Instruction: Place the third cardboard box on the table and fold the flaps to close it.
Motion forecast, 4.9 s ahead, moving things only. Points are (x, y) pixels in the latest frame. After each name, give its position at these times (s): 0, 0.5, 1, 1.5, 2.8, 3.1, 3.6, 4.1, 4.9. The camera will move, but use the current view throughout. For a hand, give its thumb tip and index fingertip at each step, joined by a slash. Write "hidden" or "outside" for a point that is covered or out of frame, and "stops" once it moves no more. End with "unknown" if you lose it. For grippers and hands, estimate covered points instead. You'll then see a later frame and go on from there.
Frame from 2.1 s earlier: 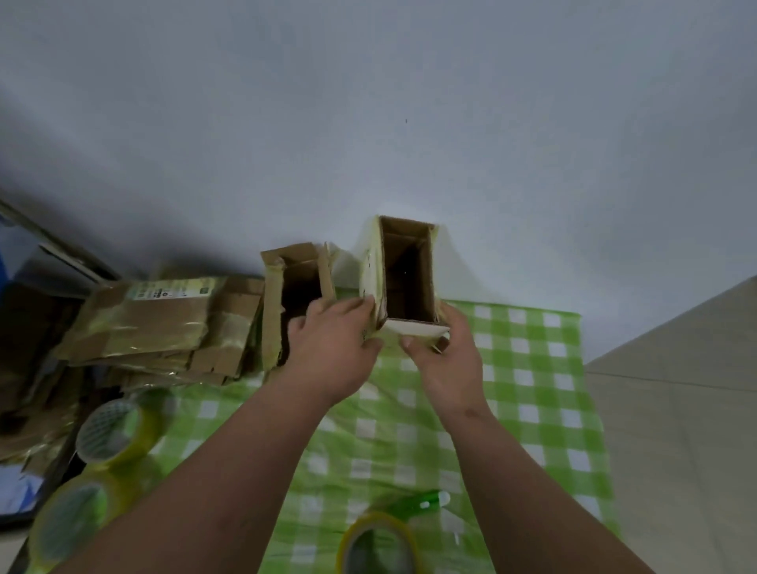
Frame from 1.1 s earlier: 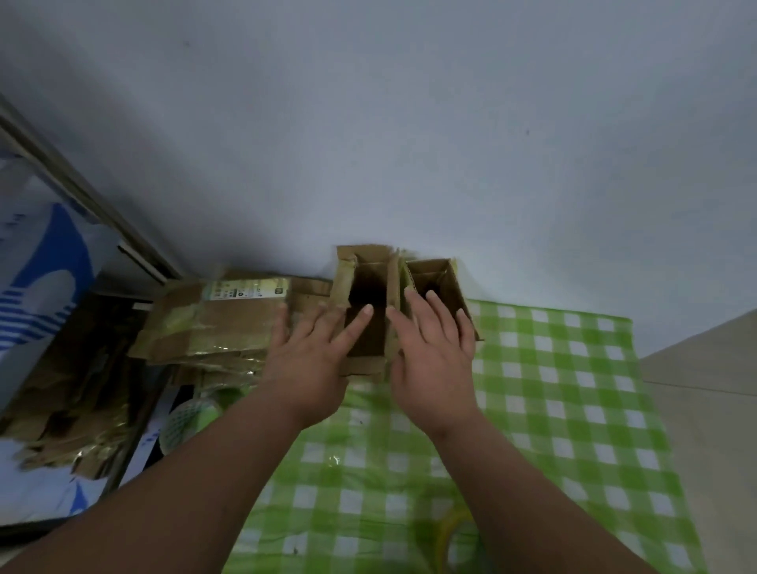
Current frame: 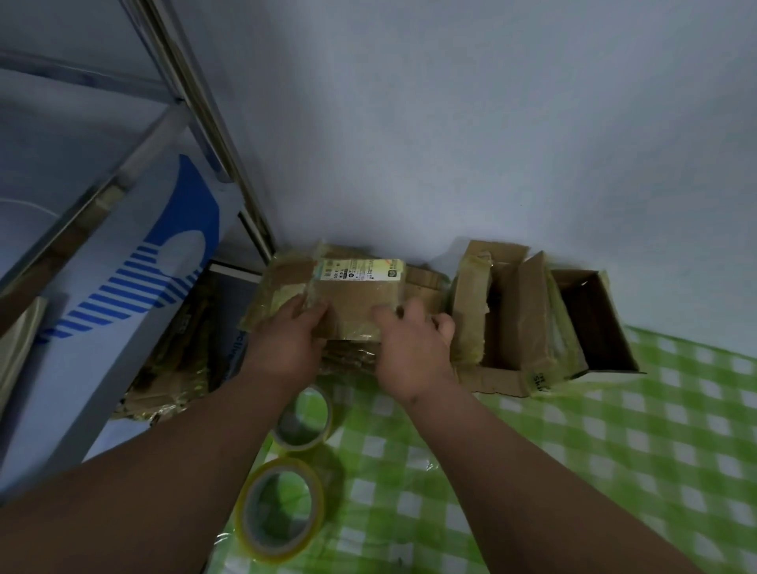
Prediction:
small brown cardboard box with label: (356, 298) (381, 281) (498, 459) (510, 518) (489, 503) (489, 495) (484, 495) (481, 505) (494, 512)
left hand: (319, 338)/(321, 297) (317, 305)/(331, 270) (435, 409)/(430, 405) (431, 440)/(423, 430) (404, 520)/(448, 484) (435, 502)/(437, 479) (423, 487)/(433, 449) (427, 474)/(435, 451) (439, 493)/(446, 455)
right hand: (389, 345)/(372, 305) (417, 309)/(410, 275) (598, 454)/(581, 385) (590, 529)/(588, 499) (521, 564)/(505, 486) (523, 512)/(555, 426) (522, 501)/(507, 474) (518, 518)/(510, 502) (586, 558)/(593, 572)

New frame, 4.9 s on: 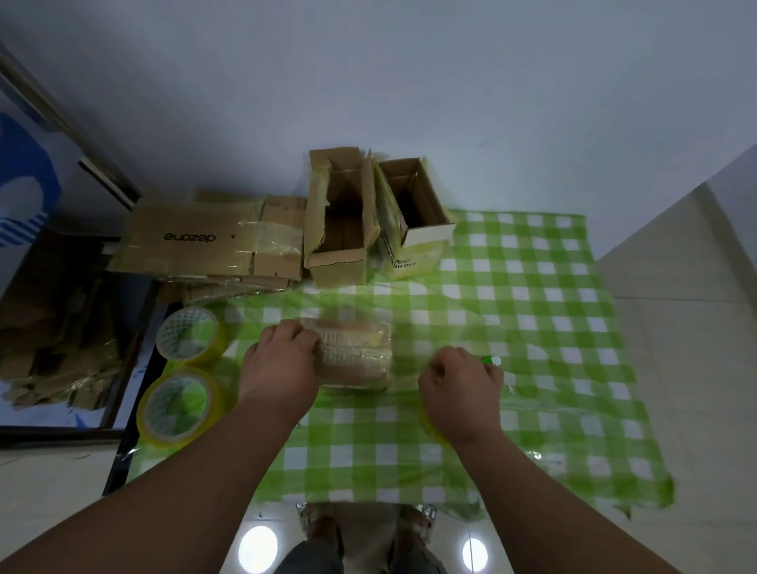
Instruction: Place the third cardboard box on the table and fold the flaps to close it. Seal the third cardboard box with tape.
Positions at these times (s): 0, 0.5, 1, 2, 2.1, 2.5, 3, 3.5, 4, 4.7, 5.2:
yellow tape roll: (434, 424) (470, 399) (480, 386) (455, 376) (447, 374) (426, 360) (405, 341) (382, 379) (347, 392) (399, 351) (399, 337)
left hand: (307, 353)/(314, 327) (340, 364)/(333, 326) (407, 338)/(413, 307) (393, 345)/(387, 310) (384, 345)/(391, 326) (375, 352)/(389, 349) (349, 350)/(354, 332) (370, 327)/(374, 320) (293, 299)/(302, 313) (244, 327)/(251, 320) (261, 310)/(267, 314)
right hand: (426, 368)/(430, 375) (446, 406)/(455, 415) (458, 375)/(464, 382) (440, 328)/(440, 336) (443, 320)/(436, 317) (440, 303)/(413, 311) (417, 303)/(399, 302) (380, 320)/(368, 331) (357, 358)/(387, 365) (397, 299)/(413, 319) (387, 308)/(405, 322)

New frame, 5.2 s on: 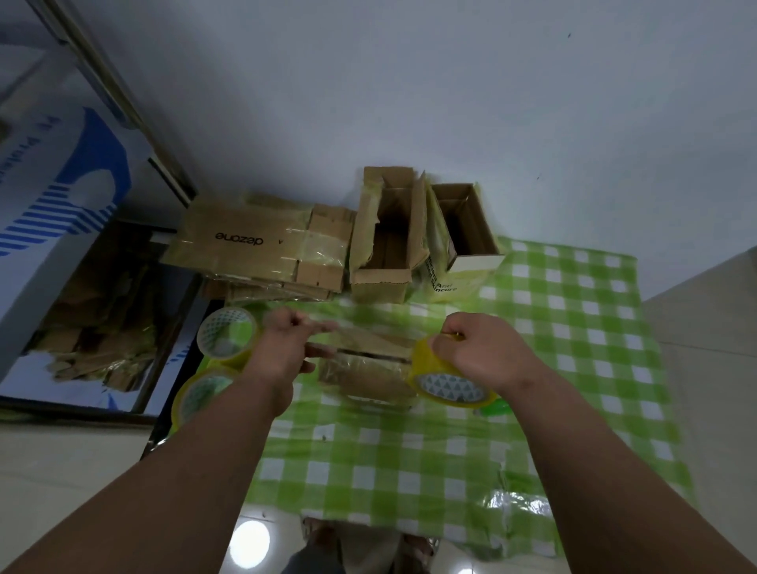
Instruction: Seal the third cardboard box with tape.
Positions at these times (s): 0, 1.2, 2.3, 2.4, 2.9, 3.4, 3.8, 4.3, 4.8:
yellow tape roll: (451, 373) (451, 376) (457, 375) (479, 377) (479, 374) (429, 371) (436, 385) (438, 383) (439, 392)
left hand: (303, 320)/(309, 325) (327, 335)/(326, 357) (400, 370)/(353, 319) (400, 370)/(353, 319) (399, 366)/(354, 318) (385, 353)/(365, 316) (358, 353)/(318, 312) (342, 350)/(325, 317) (335, 348)/(333, 348)
right hand: (430, 334)/(447, 351) (432, 338)/(445, 352) (458, 353)/(467, 369) (470, 351)/(478, 366) (467, 344)/(480, 362) (429, 350)/(433, 351) (423, 347)/(427, 357) (424, 342)/(417, 333) (427, 355)/(426, 374)

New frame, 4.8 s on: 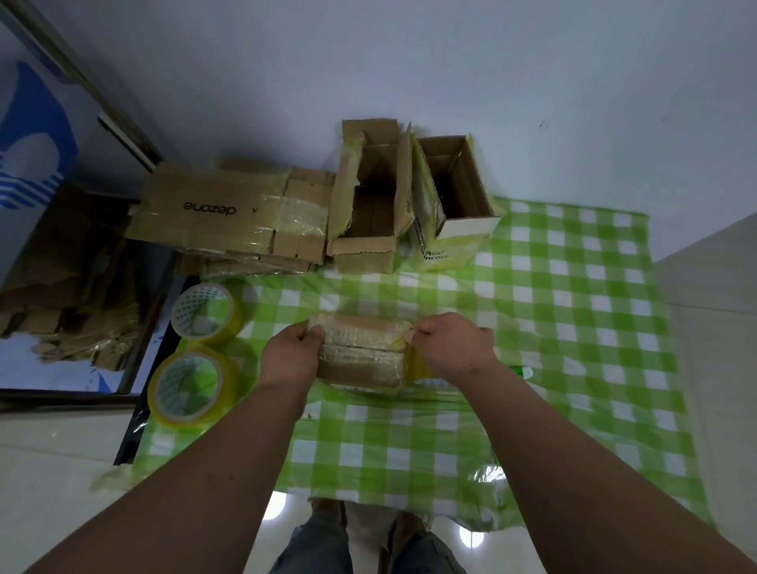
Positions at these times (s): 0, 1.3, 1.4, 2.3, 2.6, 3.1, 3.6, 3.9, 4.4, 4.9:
small brown cardboard box with label: (361, 352) (376, 315) (375, 314) (371, 321) stops
yellow tape roll: (427, 368) (402, 420) (402, 423) (398, 442) stops
green utility knife: (519, 372) (519, 372) (519, 372) (519, 372) (519, 372) (519, 372) (492, 399) (485, 376) (410, 399) (392, 399)
left hand: (315, 325)/(315, 324) (397, 364)/(404, 311) (393, 359)/(403, 308) (371, 370)/(383, 326) (375, 374)/(343, 333) (385, 390)/(374, 397) (395, 404)/(382, 394) stops
right hand: (414, 329)/(414, 349) (403, 430)/(400, 418) (406, 436)/(403, 422) (408, 450)/(400, 441) (412, 454)/(407, 452) (438, 438)/(427, 435) (518, 404)/(500, 377) (488, 379)/(489, 373) (417, 387)/(398, 372) (402, 387)/(391, 377)

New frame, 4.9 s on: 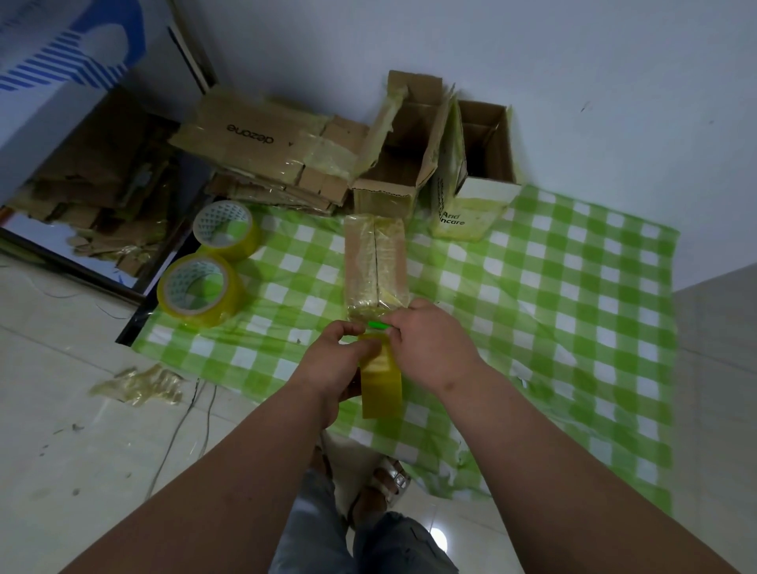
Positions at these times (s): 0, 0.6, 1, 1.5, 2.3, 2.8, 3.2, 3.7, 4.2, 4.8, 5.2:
yellow tape roll: (380, 376) (368, 382) (362, 382) (360, 382) (345, 387) (342, 396) (341, 383) (349, 395) (363, 397) (376, 410) (383, 360)
green utility knife: (377, 325) (382, 326) (396, 328) (385, 328) (391, 333) (383, 320) (384, 328) (432, 345) (447, 355) stops
left hand: (379, 340)/(370, 328) (373, 348)/(373, 336) (365, 343)/(370, 334) (366, 346)/(366, 338) (360, 348)/(363, 338) (359, 353)/(360, 346) (355, 346)/(357, 335) (354, 359)/(351, 345) (368, 363)/(364, 345) (368, 355)/(360, 354) (338, 330)/(334, 341)
right hand: (390, 324)/(383, 316) (399, 327)/(391, 325) (416, 326)/(409, 332) (401, 332)/(393, 332) (409, 339)/(396, 336) (405, 326)/(391, 321) (400, 335)/(381, 327) (439, 358)/(435, 333) (376, 345)/(375, 349) (373, 351)/(370, 360) (369, 352)/(380, 345)

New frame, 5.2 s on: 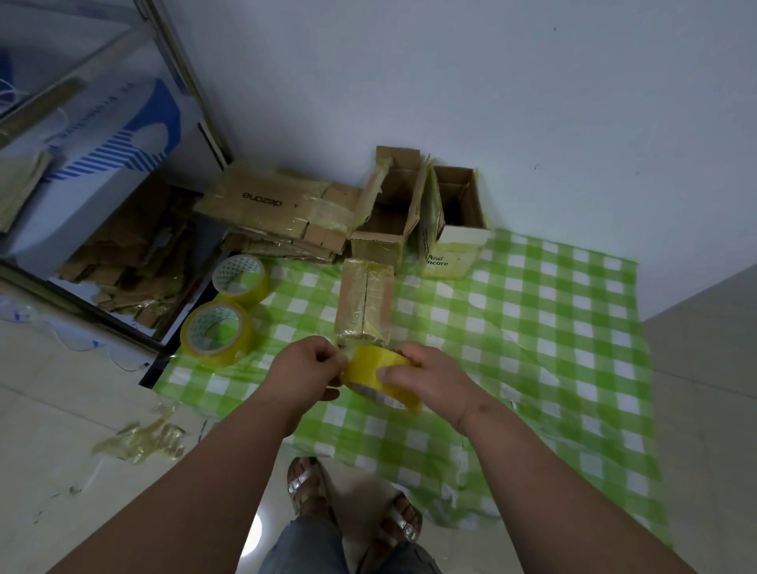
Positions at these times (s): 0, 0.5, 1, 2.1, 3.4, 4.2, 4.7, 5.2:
yellow tape roll: (382, 379) (398, 367) (431, 345) (412, 346) (389, 340) (390, 340) (398, 340) (391, 343)
left hand: (343, 358)/(340, 367) (331, 341)/(332, 349) (312, 322)/(312, 325) (330, 334)/(323, 345) (351, 341)/(332, 327) (336, 333)/(336, 336) (338, 329)/(330, 312) (343, 324)/(347, 295)
right hand: (370, 371)/(379, 367) (399, 357)/(422, 370) (427, 315)/(443, 337) (400, 322)/(409, 317) (371, 340)/(386, 331) (377, 341)/(389, 337) stops

